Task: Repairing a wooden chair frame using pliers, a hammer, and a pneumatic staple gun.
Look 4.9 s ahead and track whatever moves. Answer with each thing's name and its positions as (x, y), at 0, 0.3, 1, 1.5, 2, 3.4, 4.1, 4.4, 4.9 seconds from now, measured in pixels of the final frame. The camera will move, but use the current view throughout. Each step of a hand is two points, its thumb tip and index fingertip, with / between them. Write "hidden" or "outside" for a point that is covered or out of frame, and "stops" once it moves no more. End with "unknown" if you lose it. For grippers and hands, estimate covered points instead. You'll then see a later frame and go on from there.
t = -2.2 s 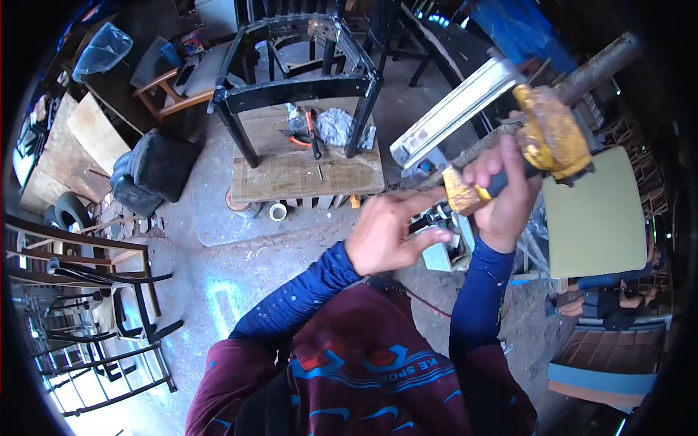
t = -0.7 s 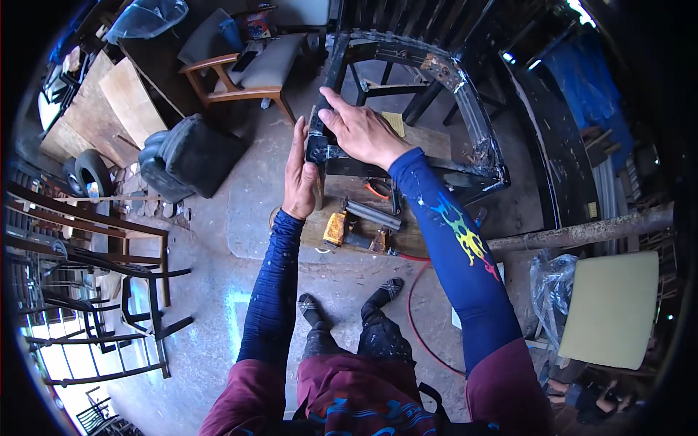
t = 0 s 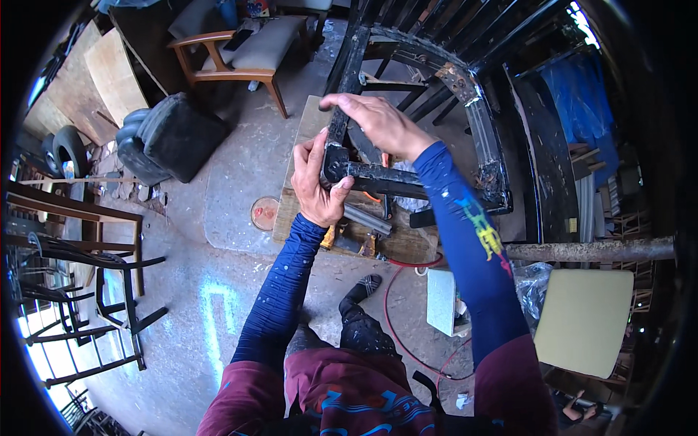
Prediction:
yellow pneumatic staple gun: (353, 232) (353, 232) (353, 232) (353, 232) (353, 232) (369, 153) (374, 149) (373, 146) (389, 146)
black wooden chair frame: (414, 120) (413, 119) (421, 126) (419, 124) (406, 139) (390, 101) (388, 100) (385, 99) (391, 108)
red air hose: (387, 300) (387, 300) (387, 300) (387, 300) (387, 300) (441, 271) (435, 285) (435, 280) (438, 285)
left hand: (358, 177)/(323, 128) (356, 180)/(321, 132) (347, 174)/(315, 130) (356, 175)/(312, 132) (346, 172)/(310, 132) (380, 171)/(335, 130) stops
right hand: (340, 105)/(335, 102) (376, 189)/(385, 162) (368, 182)/(376, 158) (368, 183)/(374, 156) (334, 260)/(342, 236) (396, 180)/(386, 142) (403, 179)/(388, 144) (399, 173)/(387, 139) (411, 174)/(404, 137)

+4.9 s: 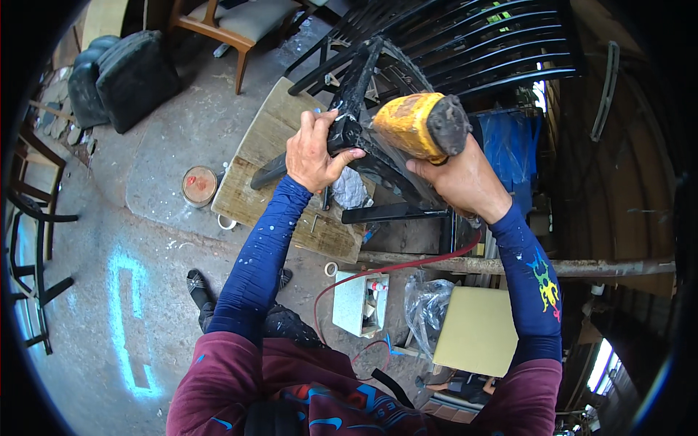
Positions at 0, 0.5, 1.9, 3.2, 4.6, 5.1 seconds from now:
yellow pneumatic staple gun: (418, 133) (416, 129) (408, 183) (406, 215) (309, 199) (308, 200)
black wooden chair frame: (398, 109) (402, 115) (405, 120) (421, 124) (395, 133) (397, 133)
red air hose: (387, 268) (410, 286) (381, 327) (358, 313) (387, 335) (381, 333)
left hand: (365, 155)/(335, 112) (367, 161)/(337, 113) (349, 155)/(324, 111) (346, 161)/(319, 109) (274, 157)/(269, 142) (273, 153)/(271, 142)
right hand: (413, 161)/(412, 133) (413, 159)/(414, 126) (419, 172)/(395, 179) (395, 219)/(391, 203) (302, 205)/(308, 198) (301, 204)/(303, 195)

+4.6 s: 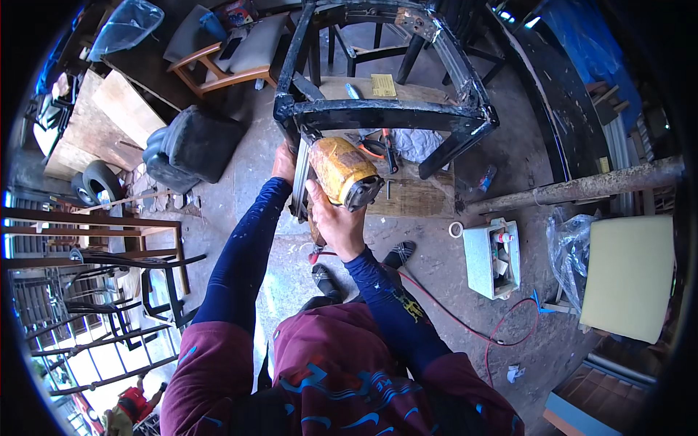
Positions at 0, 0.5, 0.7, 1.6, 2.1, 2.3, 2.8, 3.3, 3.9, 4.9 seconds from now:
yellow pneumatic staple gun: (336, 174) (341, 175) (342, 174) (379, 201) (388, 218) (393, 220) (380, 232) (463, 221) (366, 201) (343, 160)
claw hammer with orange handle: (388, 147) (388, 147) (388, 147) (388, 147) (388, 147) (388, 147) (388, 147) (388, 147) (388, 147) (382, 99)
black wooden chair frame: (380, 71) (383, 69) (385, 70) (378, 68) (378, 68) (378, 68) (378, 68) (378, 68) (378, 71) (359, 63)
red air hose: (436, 303) (435, 301) (435, 301) (321, 282) (308, 309) (309, 314) (308, 325) (363, 281) (442, 254) (386, 280)
left hand: (310, 150)/(302, 140) (308, 147)/(304, 139) (306, 149)/(300, 141) (311, 177)/(281, 155) (332, 251)/(300, 220) (321, 273)/(287, 236) (239, 246)/(268, 180) (295, 130)/(264, 97) (269, 93)/(311, 55) (278, 87)/(310, 60)
right hand: (310, 184)/(321, 175) (314, 183)/(321, 174) (309, 184)/(317, 178) (365, 207)/(369, 190) (400, 215)/(388, 192) (411, 217)/(399, 194) (390, 236)/(377, 207) (453, 228)/(456, 207) (369, 216)/(374, 199) (387, 130)/(390, 133)

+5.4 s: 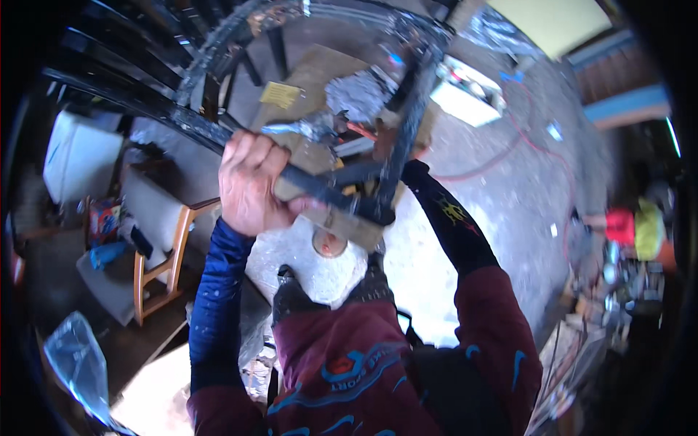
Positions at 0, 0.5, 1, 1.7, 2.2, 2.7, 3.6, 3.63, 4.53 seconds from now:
claw hammer with orange handle: (365, 132) (366, 305) (361, 277) (387, 286) (345, 294) (288, 233) (290, 273) (290, 270) (278, 258)
black wooden chair frame: (300, 104) (279, 96) (289, 93) (287, 80) (314, 69) (305, 76) (308, 65) (312, 69) (315, 71)
left hand: (316, 205)/(277, 163) (324, 186)/(287, 150) (320, 173)/(288, 137) (337, 197)/(394, 145) (349, 190)/(393, 176) (392, 175)/(408, 160) (393, 178)/(412, 154) (394, 181)/(414, 156) (394, 180)/(416, 151)
right hand: (365, 141)/(366, 128) (385, 303)/(387, 289) (385, 268)/(382, 246) (367, 282)/(361, 276) (323, 273)/(344, 269) (272, 206)/(302, 218) (279, 220)/(304, 237) (280, 223)/(303, 240) (273, 212)/(298, 236)

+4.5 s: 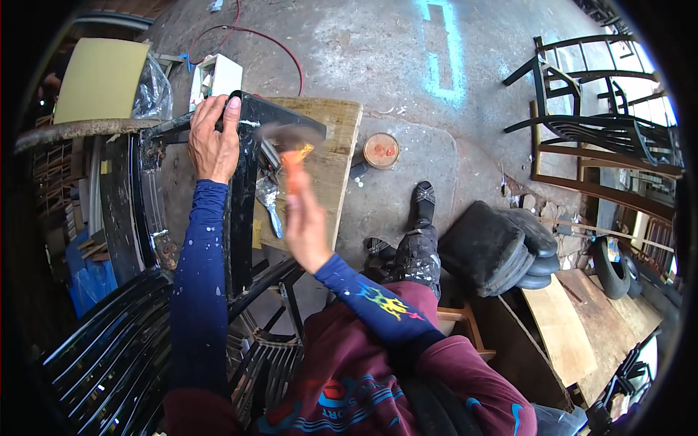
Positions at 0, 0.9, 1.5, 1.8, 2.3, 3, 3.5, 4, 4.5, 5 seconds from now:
yellow pneumatic staple gun: (286, 155) (286, 155) (286, 155) (286, 155) (286, 155) (286, 155) (286, 155) (286, 155) (263, 131) (249, 83)
claw hammer with orange handle: (293, 170) (319, 158) (268, 67) (323, 129) (292, 168) (342, 101) (304, 85) (239, 162) (233, 151) (233, 151)
black wooden chair frame: (194, 196) (191, 199) (191, 211) (184, 205) (191, 199) (188, 200) (166, 164) (176, 168) (176, 177) (174, 163)
left hand: (237, 102)/(221, 97) (208, 109)/(224, 96) (264, 123)/(238, 96) (256, 138)/(232, 106) (239, 132)/(224, 101) (246, 129)/(228, 102) (248, 151)/(229, 113) (258, 139)/(249, 130) (257, 141)/(249, 121) (252, 143)/(235, 118)
right hand: (291, 193)/(304, 164) (320, 182)/(328, 155) (327, 101)/(303, 61) (343, 157)/(343, 138) (291, 194)/(305, 161) (347, 130)/(351, 109) (323, 99)/(308, 97) (256, 162)/(256, 162) (302, 145)/(289, 158) (296, 95)/(280, 99)

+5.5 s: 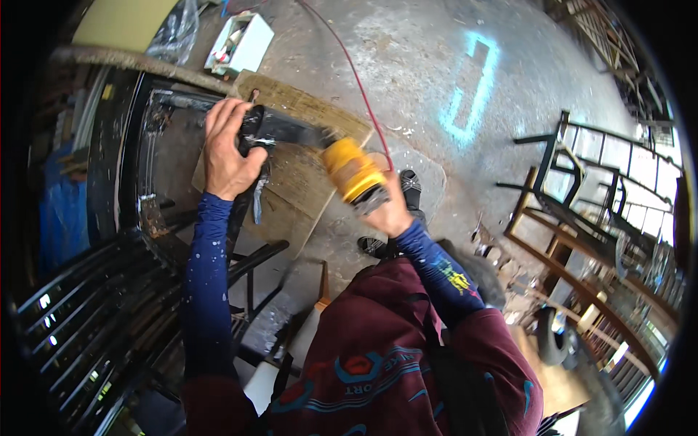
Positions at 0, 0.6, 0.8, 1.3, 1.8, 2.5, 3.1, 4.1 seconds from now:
yellow pneumatic staple gun: (353, 172) (329, 220) (325, 222) (324, 222) (330, 232) (325, 233) (320, 250) (320, 130)
black wooden chair frame: (191, 174) (194, 182) (194, 184) (192, 182) (195, 182) (195, 180) (182, 184) (200, 196)
red air hose: (365, 98) (357, 91) (356, 89) (358, 90) (360, 91) (362, 92) (332, 67) (326, 56)
left hand: (253, 142)/(249, 105) (244, 135)/(241, 97) (244, 134)/(240, 97) (240, 126)/(239, 96) (240, 115)/(240, 94) (237, 112)/(244, 95) (252, 177)/(224, 146) (249, 195)/(231, 191)
right hand: (347, 184)/(350, 161) (292, 215)/(296, 186) (290, 213)/(298, 183) (289, 214)/(295, 179) (292, 214)/(294, 176) (287, 218)/(291, 174) (336, 193)/(329, 173) (334, 170)/(316, 162)

